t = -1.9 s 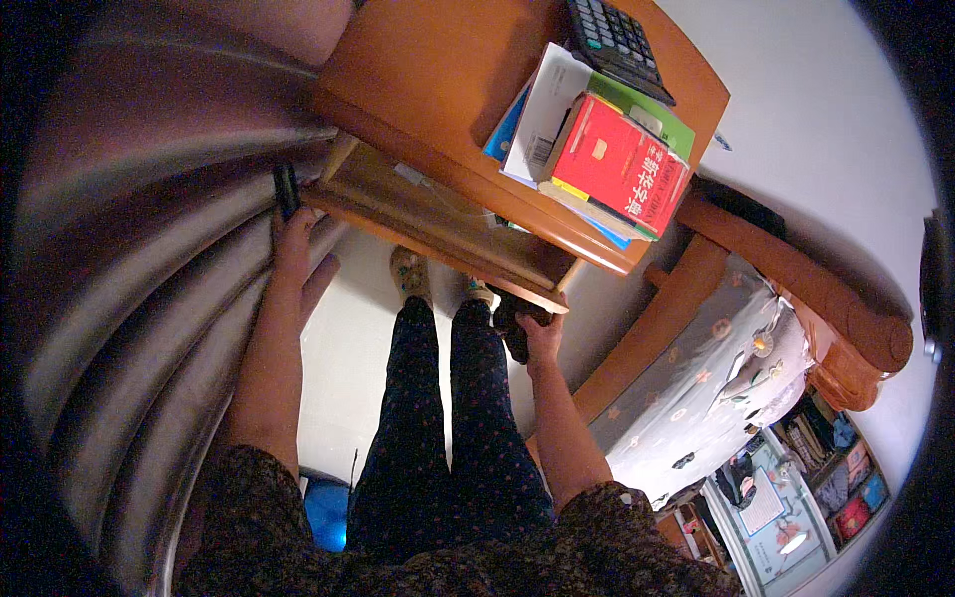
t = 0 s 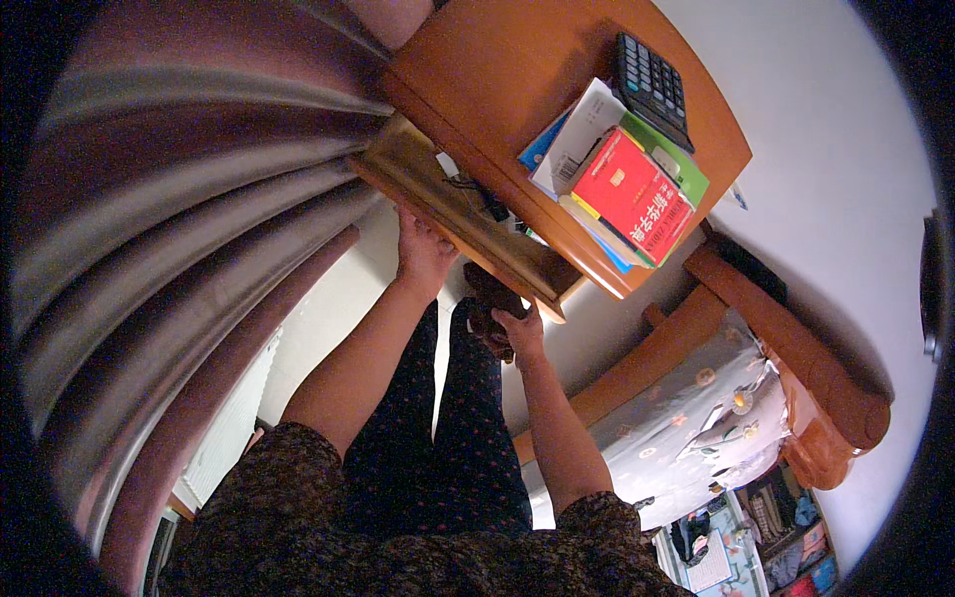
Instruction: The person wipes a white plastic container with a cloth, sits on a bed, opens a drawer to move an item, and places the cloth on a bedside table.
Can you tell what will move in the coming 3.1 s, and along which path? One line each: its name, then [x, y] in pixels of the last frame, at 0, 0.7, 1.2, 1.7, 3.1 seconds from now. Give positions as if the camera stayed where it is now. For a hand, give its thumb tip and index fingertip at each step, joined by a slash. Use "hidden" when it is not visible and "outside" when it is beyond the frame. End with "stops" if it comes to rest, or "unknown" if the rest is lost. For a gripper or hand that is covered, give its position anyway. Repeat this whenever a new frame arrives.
dark brown cloth: [491, 309] [503, 298] [537, 267] [485, 292] [424, 213]
left hand: [402, 201]/[438, 194] [400, 192]/[452, 187] [424, 154]/[482, 160] [409, 273]/[420, 275] [343, 382]/[354, 384]
right hand: [492, 310]/[513, 294] [507, 301]/[527, 284] [538, 272]/[562, 256] [501, 312]/[518, 259] [429, 253]/[419, 210]

